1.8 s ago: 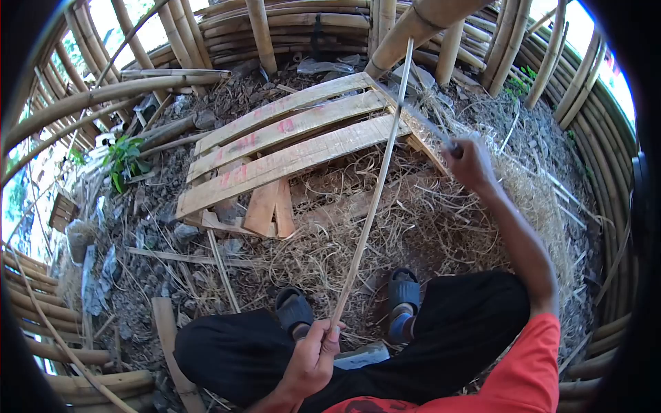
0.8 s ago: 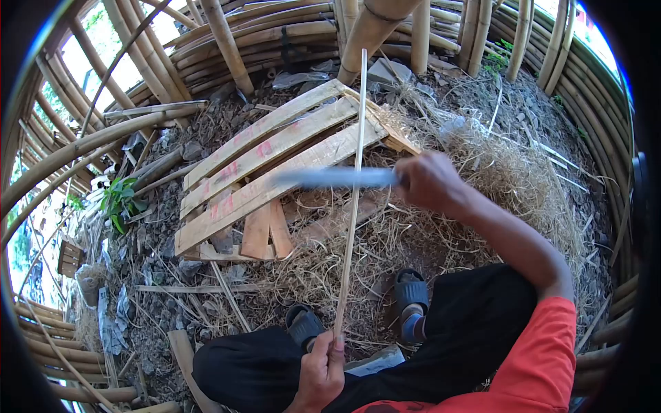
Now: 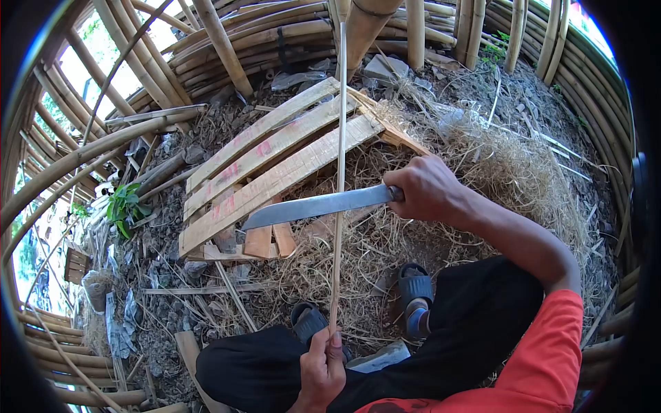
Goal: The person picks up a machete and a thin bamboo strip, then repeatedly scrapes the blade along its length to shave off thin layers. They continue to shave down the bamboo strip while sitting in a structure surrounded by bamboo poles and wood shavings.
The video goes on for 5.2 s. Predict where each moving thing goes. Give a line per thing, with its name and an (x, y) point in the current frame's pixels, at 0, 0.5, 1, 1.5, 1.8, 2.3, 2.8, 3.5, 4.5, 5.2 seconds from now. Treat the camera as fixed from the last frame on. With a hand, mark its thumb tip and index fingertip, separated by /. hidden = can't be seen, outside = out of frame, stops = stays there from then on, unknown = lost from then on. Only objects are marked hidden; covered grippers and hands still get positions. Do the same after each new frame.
steel machete with dark handle: (328, 204) (333, 212) (374, 127) (315, 322) (317, 324) (319, 298) (379, 97) (379, 163) (308, 290) (315, 259)
thin bamboo strip: (341, 186) (345, 193) (358, 195) (352, 208) (324, 224) (315, 228) (327, 230) (301, 228) (309, 227) (305, 236)
left hand: (338, 338)/(337, 330) (340, 336)/(342, 326) (343, 339)/(347, 330) (335, 330)/(347, 338) (327, 325)/(337, 333) (320, 318)/(331, 326) (320, 336)/(330, 344) (304, 322)/(321, 311) (321, 316)/(328, 295) (315, 318)/(326, 296)
right hand: (396, 199)/(398, 199) (399, 197)/(398, 195) (422, 158)/(422, 162) (372, 289)/(373, 276) (369, 285)/(373, 274) (373, 255)/(371, 245) (426, 120)/(431, 128) (398, 187)/(400, 186) (360, 247)/(357, 238) (371, 219)/(368, 207)

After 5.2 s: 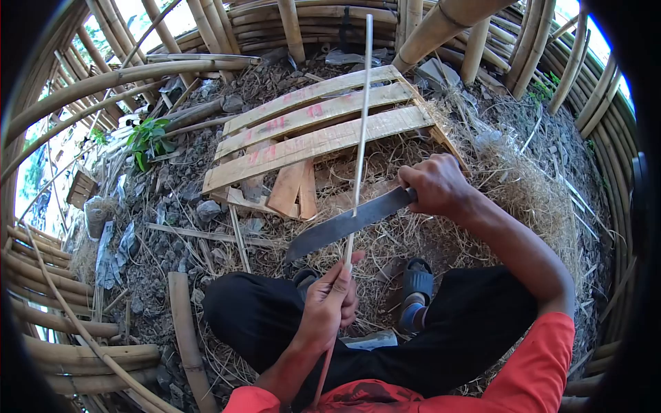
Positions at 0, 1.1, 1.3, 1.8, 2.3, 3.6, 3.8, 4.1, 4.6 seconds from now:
steel machete with dark handle: (351, 220) (332, 250) (333, 245) (373, 180) (329, 252) (331, 255) (333, 233) (357, 204) (334, 251)
thin bamboo strip: (357, 191) (358, 194) (357, 193) (367, 197) (366, 195) (369, 200) (366, 201) (380, 211) (374, 205)
left hand: (347, 271)/(359, 254) (346, 283)/(352, 267) (347, 280)/(351, 264) (351, 285)/(360, 273) (351, 286)/(362, 282) (351, 287)/(367, 287) (350, 288)/(366, 290) (358, 290)/(374, 293) (354, 290)/(369, 290)
right hand: (412, 196)/(412, 184) (395, 230)/(397, 222) (396, 222)/(398, 217) (427, 188)/(427, 187) (394, 235)/(399, 225) (396, 238)/(399, 228) (396, 221)/(399, 218) (415, 206)/(416, 206) (398, 241)/(404, 232)

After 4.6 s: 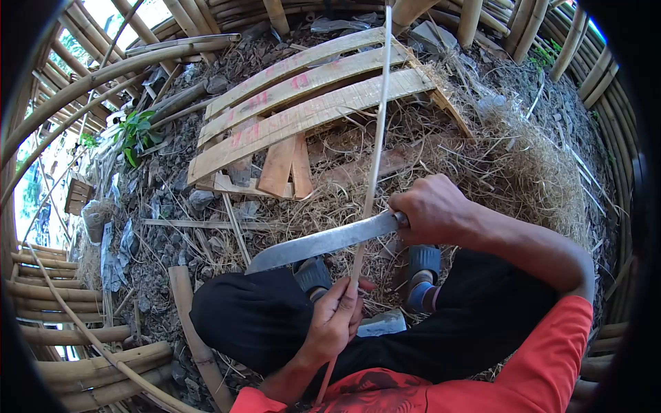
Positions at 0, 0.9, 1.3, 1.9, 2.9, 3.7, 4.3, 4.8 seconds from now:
steel machete with dark handle: (328, 241) (334, 241) (393, 124) (393, 137) (534, 76) (358, 216) (375, 150) (390, 150)
thin bamboo strip: (372, 186) (369, 185) (391, 186) (408, 175) (443, 179) (393, 197) (384, 201) (376, 202)
left hand: (353, 287)/(371, 285) (352, 288)/(370, 286) (361, 299)/(377, 298) (360, 311)/(364, 305) (365, 316)/(366, 318) (360, 304)/(366, 309) (354, 310)/(352, 287) (349, 308)/(347, 287)
right hand: (402, 225)/(408, 215) (408, 218)/(410, 211) (445, 148)/(448, 151) (458, 144)/(461, 143) (525, 97)/(518, 115) (423, 217)/(439, 204) (443, 152)/(446, 157) (455, 155)/(456, 155)

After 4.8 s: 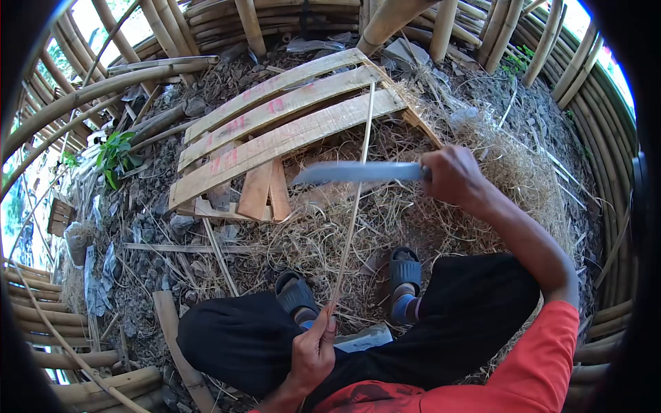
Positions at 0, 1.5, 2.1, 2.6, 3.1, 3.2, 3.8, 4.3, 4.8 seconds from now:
steel machete with dark handle: (364, 171) (355, 178) (353, 172) (333, 198) (341, 204) (356, 144) (341, 221) (335, 196) (333, 192)
thin bamboo strip: (352, 222) (351, 224) (353, 230) (336, 231) (334, 231) (341, 231) (343, 226) (332, 230) (329, 235)
left hand: (333, 324)/(329, 304) (334, 323)/(344, 318) (336, 320)/(345, 317) (328, 320)/(337, 314) (328, 317)/(337, 318) (332, 318)/(339, 320) (331, 316)/(340, 320) (322, 311)/(336, 304) (320, 310)/(332, 295)
right hand: (427, 171)/(428, 171) (416, 178)/(415, 179) (415, 177)/(416, 177) (389, 183)/(396, 182) (391, 187)/(396, 184) (399, 160)/(403, 162) (393, 193)/(394, 193) (391, 184)/(394, 181) (383, 194)/(389, 191)

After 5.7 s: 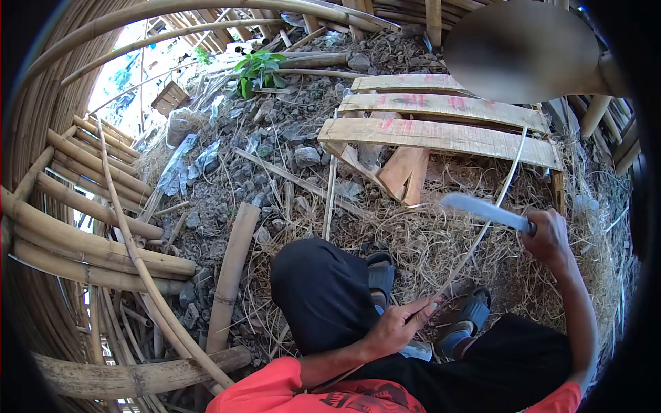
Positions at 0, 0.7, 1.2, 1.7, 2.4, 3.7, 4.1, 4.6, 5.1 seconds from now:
steel machete with dark handle: (490, 212) (468, 236) (519, 169) (495, 216) (520, 190) (594, 242) (519, 217) (503, 209) (489, 220)
thin bamboo strip: (473, 248) (477, 240) (474, 241) (482, 244) (485, 247) (483, 243) (489, 241) (486, 241) (460, 275)
right hand: (530, 228)/(533, 230) (519, 241)/(521, 240) (549, 208)/(549, 214) (537, 236)/(536, 235) (555, 221)/(556, 222) (590, 292)/(590, 292) (559, 246)/(564, 245) (549, 242)/(550, 243) (532, 251)/(536, 240)

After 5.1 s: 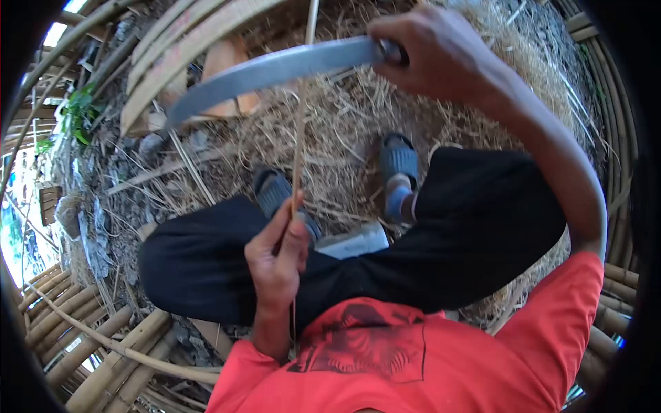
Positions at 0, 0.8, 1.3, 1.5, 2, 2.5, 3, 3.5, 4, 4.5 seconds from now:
steel machete with dark handle: (284, 66) (295, 84) (256, 74) (267, 86) outside outside (322, 59) outside outside outside
thin bamboo strip: (299, 155) (318, 170) (312, 88) (321, 49) (330, 55) (348, 56) (350, 58) (354, 55) (364, 62) (351, 44)
left hand: (300, 220)/(296, 192) (320, 234)/(310, 199) (297, 217)/(297, 181) (296, 217)/(295, 177) (303, 208)/(295, 182) (313, 211)/(309, 186) (314, 206)/(309, 180) (316, 210)/(312, 185) (323, 209)/(322, 187) (310, 205)/(317, 181)
right hand: (386, 60)/(381, 43) (402, 92)/(408, 82) (378, 57)/(384, 46) (388, 46)/(391, 39) (428, 9)/(434, 16) (428, 6)/(433, 12) (413, 30)/(410, 34) (432, 18)/(433, 24) (434, 21)/(432, 24) (450, 11)/(458, 21)

